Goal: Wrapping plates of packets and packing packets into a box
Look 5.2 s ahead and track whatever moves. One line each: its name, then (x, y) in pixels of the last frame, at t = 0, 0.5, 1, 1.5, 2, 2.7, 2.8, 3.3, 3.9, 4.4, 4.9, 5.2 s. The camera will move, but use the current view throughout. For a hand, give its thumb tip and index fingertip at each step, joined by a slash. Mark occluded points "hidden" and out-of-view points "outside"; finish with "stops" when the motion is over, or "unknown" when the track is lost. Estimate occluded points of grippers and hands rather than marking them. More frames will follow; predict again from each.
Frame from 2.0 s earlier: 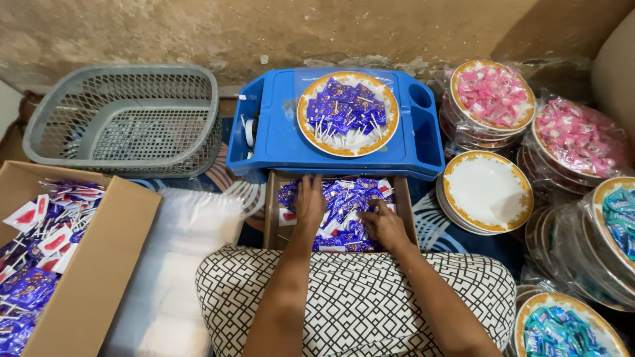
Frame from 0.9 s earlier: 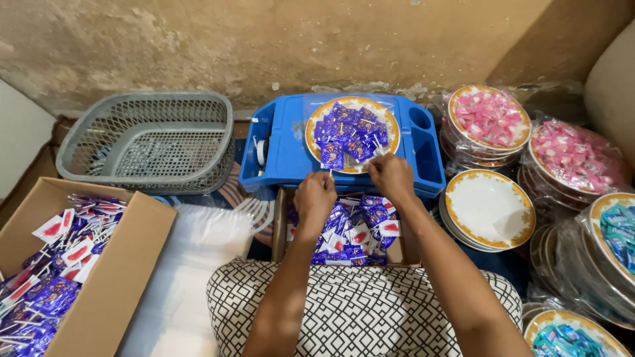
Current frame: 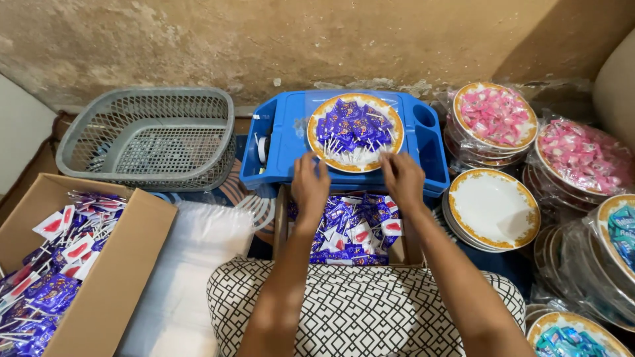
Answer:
purple wrapped lollipop: hidden hidden hidden hidden hidden hidden hidden (312, 186) (349, 142) (341, 130) stops
purple wrapped lollipop: hidden hidden hidden hidden hidden (355, 207) (356, 208) (368, 183) (377, 134) stops
left hand: (323, 164)/(318, 156) (338, 257)/(321, 233) (315, 239)/(306, 231) (327, 236)/(322, 217) (315, 228)/(320, 220) (313, 227)/(309, 231) (310, 226)/(308, 228) (316, 207)/(311, 212) (348, 161)/(346, 165) (309, 169)/(304, 171) (332, 238)/(346, 220) (329, 240)/(335, 234)
right hand: (380, 159)/(382, 160) (367, 260)/(373, 231) (377, 232)/(374, 223) (375, 232)/(373, 218) (366, 234)/(360, 224) (374, 220)/(377, 218) (373, 221)/(378, 220) (387, 208)/(389, 207) (388, 155)/(393, 160) (387, 178)/(389, 182) (380, 229)/(371, 224) (376, 236)/(371, 231)

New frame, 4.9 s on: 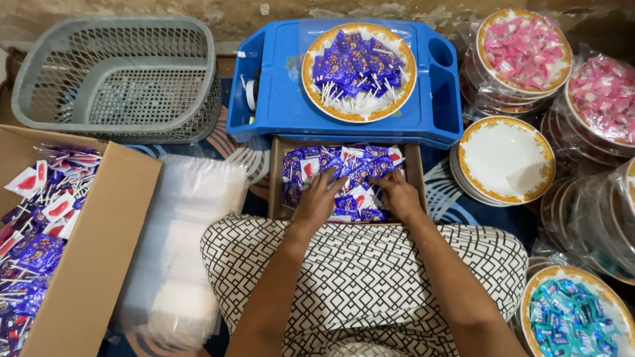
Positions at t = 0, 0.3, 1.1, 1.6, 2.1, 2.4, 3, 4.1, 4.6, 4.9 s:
purple wrapped lollipop: hidden hidden (325, 171) (338, 132) (344, 80) (340, 72) (340, 69) (340, 69) hidden hidden
purple wrapped lollipop: hidden hidden (370, 160) (378, 134) (373, 76) (369, 63) (370, 61) (370, 61) hidden hidden
purple wrapped lollipop: hidden hidden hidden hidden hidden hidden hidden (304, 141) (344, 92) (341, 76)
purple wrapped lollipop: hidden hidden hidden hidden hidden hidden hidden (369, 160) (373, 85) (374, 72)
left hand: (331, 198)/(346, 179) (327, 198)/(334, 192) (316, 183)/(313, 184) (331, 159)/(329, 161) (342, 106)/(337, 109) (340, 94)/(330, 97) (312, 188)/(305, 190) (301, 169)/(303, 171) (340, 119)/(342, 120) (340, 102)/(341, 105)
right hand: (382, 188)/(372, 182) (378, 194)/(372, 188) (379, 183)/(378, 172) (396, 160)/(398, 154) (381, 99)/(384, 97) (377, 89)/(379, 83) (360, 206)/(362, 203) (392, 185)/(387, 179) (384, 105)/(384, 103) (381, 95)/(381, 95)

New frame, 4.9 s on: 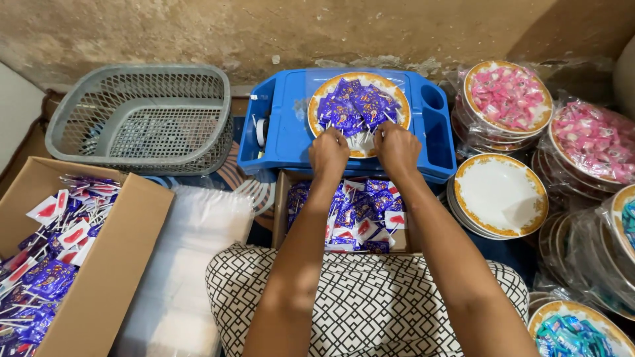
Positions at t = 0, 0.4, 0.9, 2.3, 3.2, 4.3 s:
purple wrapped lollipop: hidden hidden hidden hidden (332, 171) (342, 113)
purple wrapped lollipop: hidden hidden hidden hidden (378, 172) (380, 107)
left hand: (342, 141)/(343, 143) (325, 145)/(322, 137) (319, 214)/(321, 208) (320, 225)/(323, 225) (323, 202)/(322, 199) (336, 135)/(331, 127)
right hand: (380, 135)/(380, 134) (385, 151)/(388, 152) (383, 221)/(381, 215) (382, 224)/(382, 218) (392, 191)/(393, 187) (389, 132)/(393, 124)

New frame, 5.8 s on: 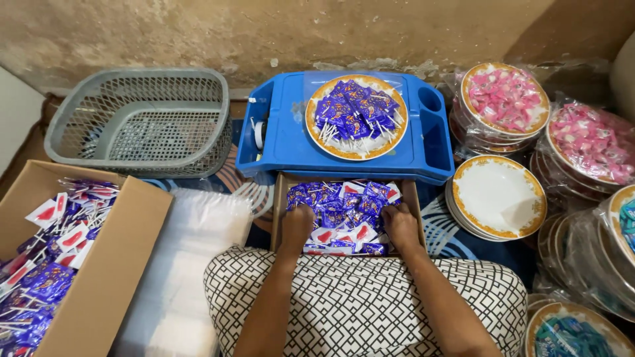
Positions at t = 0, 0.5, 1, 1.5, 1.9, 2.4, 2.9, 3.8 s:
purple wrapped lollipop: hidden (337, 160) (347, 123) stops
purple wrapped lollipop: hidden (379, 154) (371, 117) stops
left hand: (314, 215)/(310, 217) (319, 184)/(318, 183) (337, 141)/(337, 141) (308, 187)/(305, 185) (318, 240)/(314, 220) (307, 220)/(309, 212) (305, 218)/(307, 212) (313, 217)/(319, 205)
right hand: (382, 213)/(383, 209) (387, 174)/(389, 177) (374, 133)/(376, 134) (387, 186)/(388, 184) (378, 224)/(379, 205) (379, 210)/(378, 201) (375, 221)/(377, 209) (377, 222)/(382, 220)

